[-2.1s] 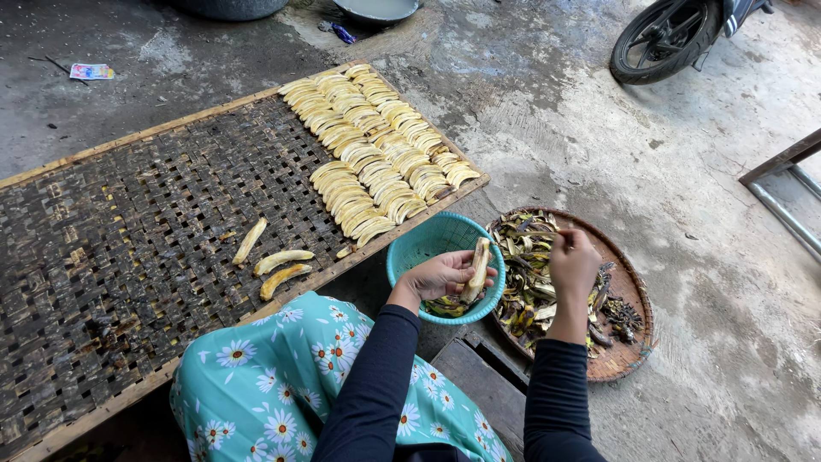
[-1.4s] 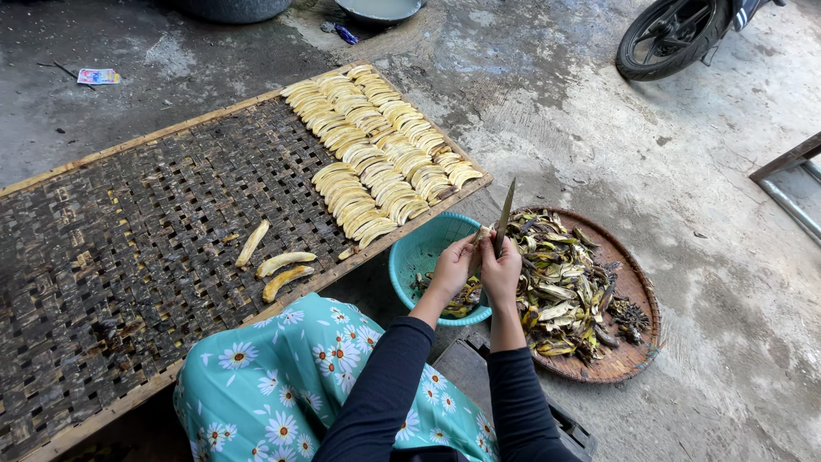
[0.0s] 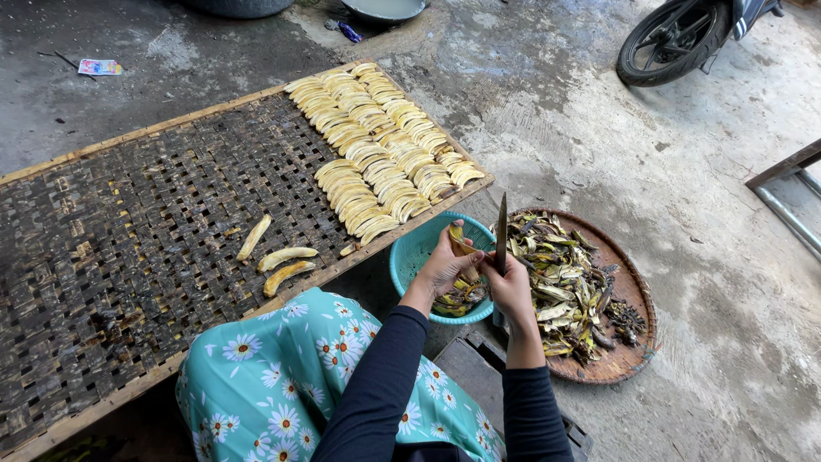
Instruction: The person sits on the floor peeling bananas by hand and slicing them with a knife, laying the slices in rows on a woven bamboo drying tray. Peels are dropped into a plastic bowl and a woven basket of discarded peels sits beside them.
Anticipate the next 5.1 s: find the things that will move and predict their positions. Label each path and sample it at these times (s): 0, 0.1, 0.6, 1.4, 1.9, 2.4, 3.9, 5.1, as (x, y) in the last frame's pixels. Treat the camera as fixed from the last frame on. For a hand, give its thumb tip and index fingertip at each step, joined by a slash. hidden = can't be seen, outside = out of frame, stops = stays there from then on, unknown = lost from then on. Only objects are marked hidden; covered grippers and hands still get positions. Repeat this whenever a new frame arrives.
kitchen knife: (502, 236) (502, 232) (614, 219) (470, 236) (495, 244) (544, 256) hidden (469, 266)
pale peeled banana: (462, 252) (465, 255) (468, 266) (451, 260) (454, 260) (433, 259) (428, 259) (270, 267)
strip of banana peel: hidden (482, 255) (562, 235) hidden hidden hidden hidden hidden
left hand: (479, 254)/(462, 222) (482, 261)/(471, 225) (482, 265)/(485, 243) (420, 223)/(475, 245) (436, 225)/(476, 233) (420, 229)/(427, 227) (415, 233)/(427, 232) (273, 246)/(268, 265)
right hand: (482, 264)/(482, 262) (490, 260)/(487, 255) (583, 247)/(586, 243) (469, 270)/(460, 251) (488, 263)/(482, 256) (548, 264)/(548, 250) (435, 279)/(433, 256) (469, 279)/(485, 262)

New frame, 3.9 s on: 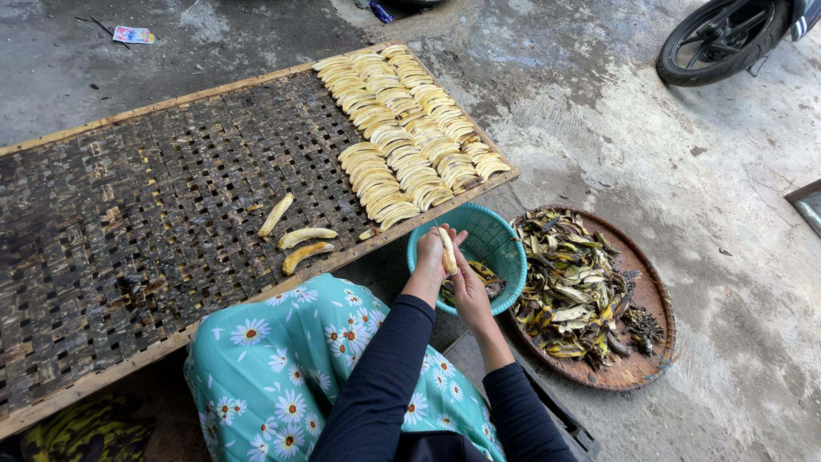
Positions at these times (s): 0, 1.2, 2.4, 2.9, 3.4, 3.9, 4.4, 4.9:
kitchen knife: hidden (488, 260) (502, 260) (545, 355) (554, 373) (560, 343) (498, 300) (565, 284)
pale peeled banana: (448, 250) (290, 245) (301, 236) stops
bunch of overripe bananas: (477, 281) (477, 281) (477, 281) (493, 367) (506, 373) (499, 369) stops
dark-spotted yellow banana: hidden hidden hidden hidden hidden (497, 291) (501, 291) (517, 290)
left hand: (436, 223)/(448, 223) (294, 225)/(288, 244) (435, 230)/(428, 221) (504, 354)/(518, 331) (509, 347)/(530, 350) (506, 267)/(512, 279) (507, 266)/(507, 279) (507, 269)/(526, 278)
right hand: (454, 270)/(453, 247) (486, 273)/(504, 258) (494, 276)/(505, 272) (525, 366)/(530, 355) (530, 379)/(538, 370) (563, 351)/(568, 336) (502, 317)/(523, 285) (544, 289)/(534, 286)

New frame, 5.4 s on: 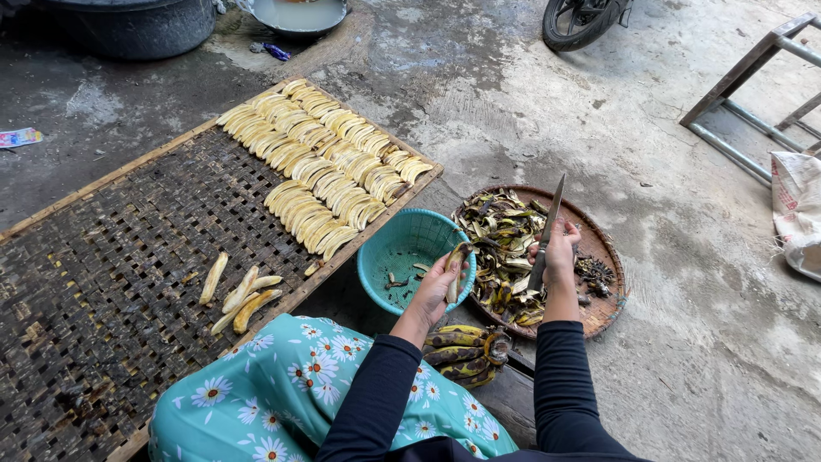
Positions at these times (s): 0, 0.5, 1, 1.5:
kitchen knife: (549, 228) (447, 252) (478, 251) (505, 250)
right hand: (561, 217)/(562, 226) (461, 264)/(467, 236) (498, 243)/(492, 226) (490, 249)/(501, 236)

